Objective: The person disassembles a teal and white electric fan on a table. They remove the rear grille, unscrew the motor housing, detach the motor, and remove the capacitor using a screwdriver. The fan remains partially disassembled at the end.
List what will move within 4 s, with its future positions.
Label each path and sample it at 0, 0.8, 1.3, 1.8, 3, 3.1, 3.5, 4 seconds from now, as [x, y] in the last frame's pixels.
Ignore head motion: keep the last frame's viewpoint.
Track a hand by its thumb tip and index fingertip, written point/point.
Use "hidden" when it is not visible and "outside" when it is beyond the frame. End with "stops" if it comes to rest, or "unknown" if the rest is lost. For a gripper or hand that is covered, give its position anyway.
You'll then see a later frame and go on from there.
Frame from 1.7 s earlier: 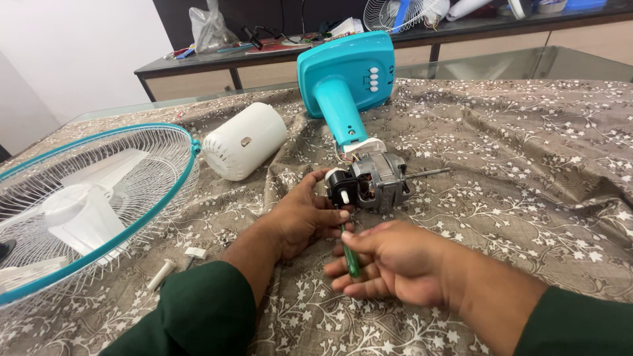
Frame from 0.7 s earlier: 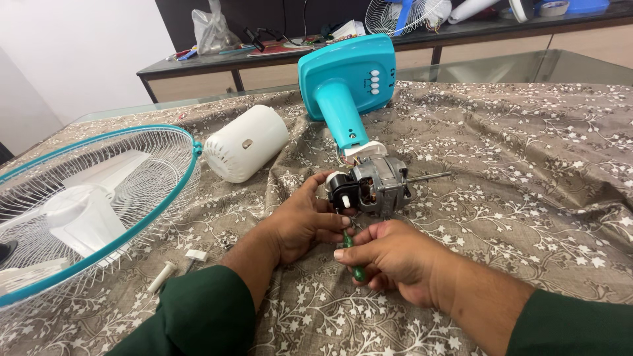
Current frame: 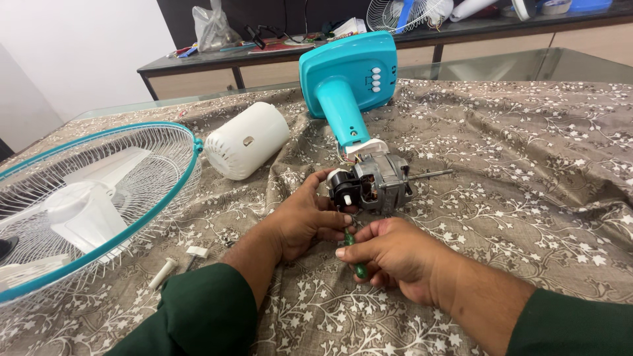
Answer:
left hand: [345, 219]/[331, 171] [347, 217]/[331, 169] [339, 215]/[328, 166] [339, 210]/[323, 167] [337, 216]/[311, 175] stops
right hand: [341, 253]/[352, 248] [337, 253]/[351, 248] [349, 250]/[349, 249] [338, 251]/[355, 240] [342, 258]/[344, 260] [339, 256]/[345, 255] stops

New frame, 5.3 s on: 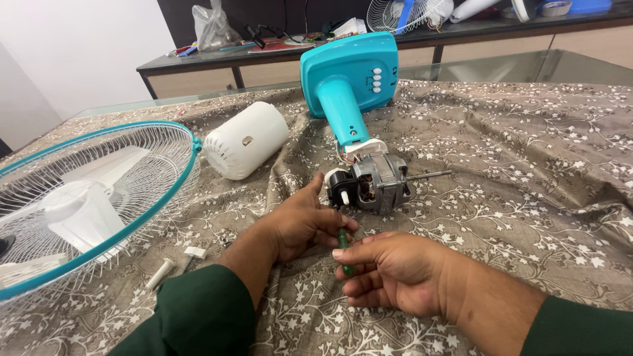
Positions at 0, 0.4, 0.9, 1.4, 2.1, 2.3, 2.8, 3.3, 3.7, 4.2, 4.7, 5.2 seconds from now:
green-handled screwdriver: [343, 242] [344, 243] [344, 243] [344, 242] [342, 241] [344, 242] [342, 241] [344, 242] [352, 254] [441, 152] [414, 168] [412, 162]
left hand: [341, 218]/[315, 175] [341, 218]/[317, 174] [340, 216]/[317, 174] [339, 214]/[315, 175] [341, 214]/[317, 175] [342, 213]/[318, 175] [340, 213]/[318, 175] [339, 212]/[318, 176] [336, 210]/[315, 175] [339, 217]/[329, 182] [337, 212]/[329, 218] [332, 209]/[326, 216]
right hand: [339, 252]/[346, 263] [346, 249]/[339, 259] [346, 249]/[339, 259] [345, 249]/[344, 256] [345, 248]/[343, 252] [340, 254]/[339, 254] [337, 254]/[340, 256] [344, 250]/[346, 257] [363, 264]/[357, 268] [419, 152]/[421, 164] [399, 168]/[400, 165] [399, 167]/[399, 165]

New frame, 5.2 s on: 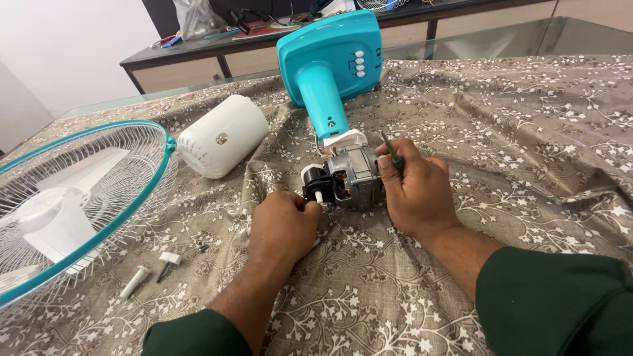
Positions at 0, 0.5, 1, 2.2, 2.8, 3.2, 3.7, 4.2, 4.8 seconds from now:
green-handled screwdriver: [393, 153] [396, 151] [395, 153] [397, 154] [399, 155] [397, 154] [399, 154] [399, 157] [274, 229]
black plastic gearbox cover: [318, 191] [318, 191] [318, 191] [318, 191] [318, 191] [318, 191] [326, 201] [316, 218] [169, 270]
left hand: [313, 206]/[308, 213] [315, 204]/[308, 216] [316, 209]/[309, 214] [323, 216]/[314, 223] [211, 248]/[208, 239] [185, 251]/[178, 234] [319, 211]/[307, 203] [317, 230]/[310, 227] [165, 279]/[164, 275]
right hand: [379, 160]/[381, 157] [382, 156]/[383, 157] [380, 157]/[383, 158] [382, 158]/[385, 157] [383, 159]/[384, 155] [383, 159]/[384, 155] [384, 156]/[387, 153] [386, 159]/[389, 156] [266, 236]/[279, 213]

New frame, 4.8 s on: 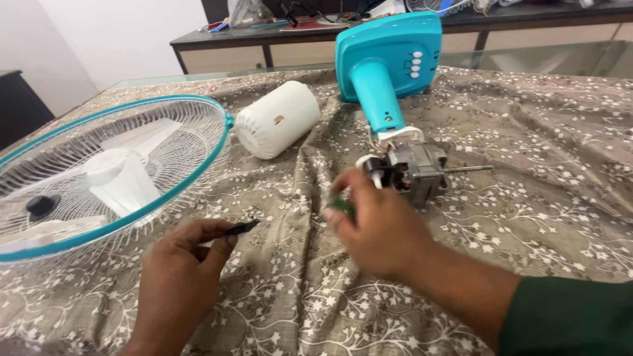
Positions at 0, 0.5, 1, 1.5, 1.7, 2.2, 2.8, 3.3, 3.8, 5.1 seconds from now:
green-handled screwdriver: [340, 206] [290, 246] [283, 241] [283, 241] [283, 241] [275, 237] [462, 223] [522, 211] [569, 201] [288, 189]
black plastic gearbox cover: [240, 228] [244, 240] [257, 244] [248, 181] [240, 198] [248, 197] stops
left hand: [235, 236]/[233, 233] [233, 246]/[234, 235] [239, 245]/[236, 242] [193, 231]/[193, 233] [192, 228]/[191, 233] [193, 229]/[190, 231] [198, 221]/[186, 219] [328, 230]/[318, 188] [318, 240]/[305, 198] [283, 207]/[271, 203]
right hand: [332, 211]/[343, 192] [291, 258]/[296, 227] [261, 256]/[261, 232] [253, 190]/[257, 181] [259, 202]/[251, 196] [288, 245]/[285, 225] [455, 227]/[458, 219] [532, 219]/[543, 182] [567, 214]/[565, 194] [446, 228]/[460, 223]

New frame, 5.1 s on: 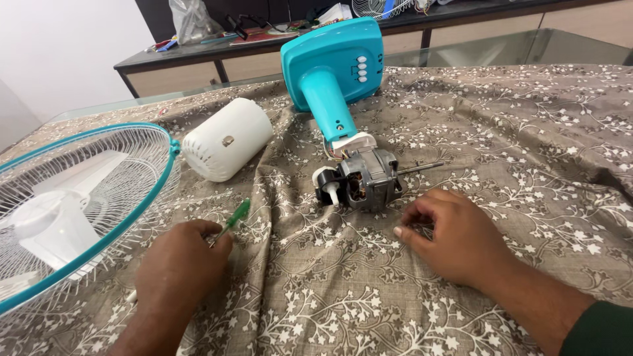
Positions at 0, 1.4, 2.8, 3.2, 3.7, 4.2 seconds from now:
white plastic gear shaft: [331, 189] [331, 189] [331, 189] [337, 186] [338, 198] [327, 223]
left hand: [229, 241]/[217, 237] [345, 204]/[317, 167] [327, 188]/[327, 170] [311, 167]/[328, 166] [310, 169]/[327, 167] [290, 178]/[312, 193]
right hand: [396, 234]/[409, 226] [368, 194]/[369, 141] [344, 185]/[361, 187] [341, 190]/[332, 218] [349, 207]/[343, 227] [343, 245]/[337, 245]

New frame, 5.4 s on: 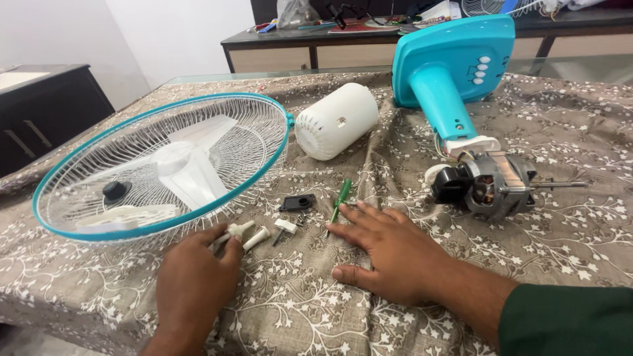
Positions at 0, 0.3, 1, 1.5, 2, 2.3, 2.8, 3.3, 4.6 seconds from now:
teal fan stand with attached motor: [448, 112] [448, 112] [448, 112] [448, 112] [459, 105] [460, 107] [535, 57] outside [632, 154]
left hand: [235, 242]/[222, 229] [231, 238]/[220, 230] [456, 205]/[439, 211] [481, 175]/[498, 232] [481, 169]/[547, 219] [504, 201]/[537, 211] [438, 189]/[536, 209] [440, 142]/[483, 157] [439, 144]/[425, 141]
right hand: [337, 274]/[332, 224] [350, 262]/[351, 231] [526, 196]/[530, 182] [535, 123]/[536, 123] [450, 100]/[454, 108] [443, 107]/[445, 119] [503, 39]/[502, 57] outside/[606, 16] outside/[624, 147]

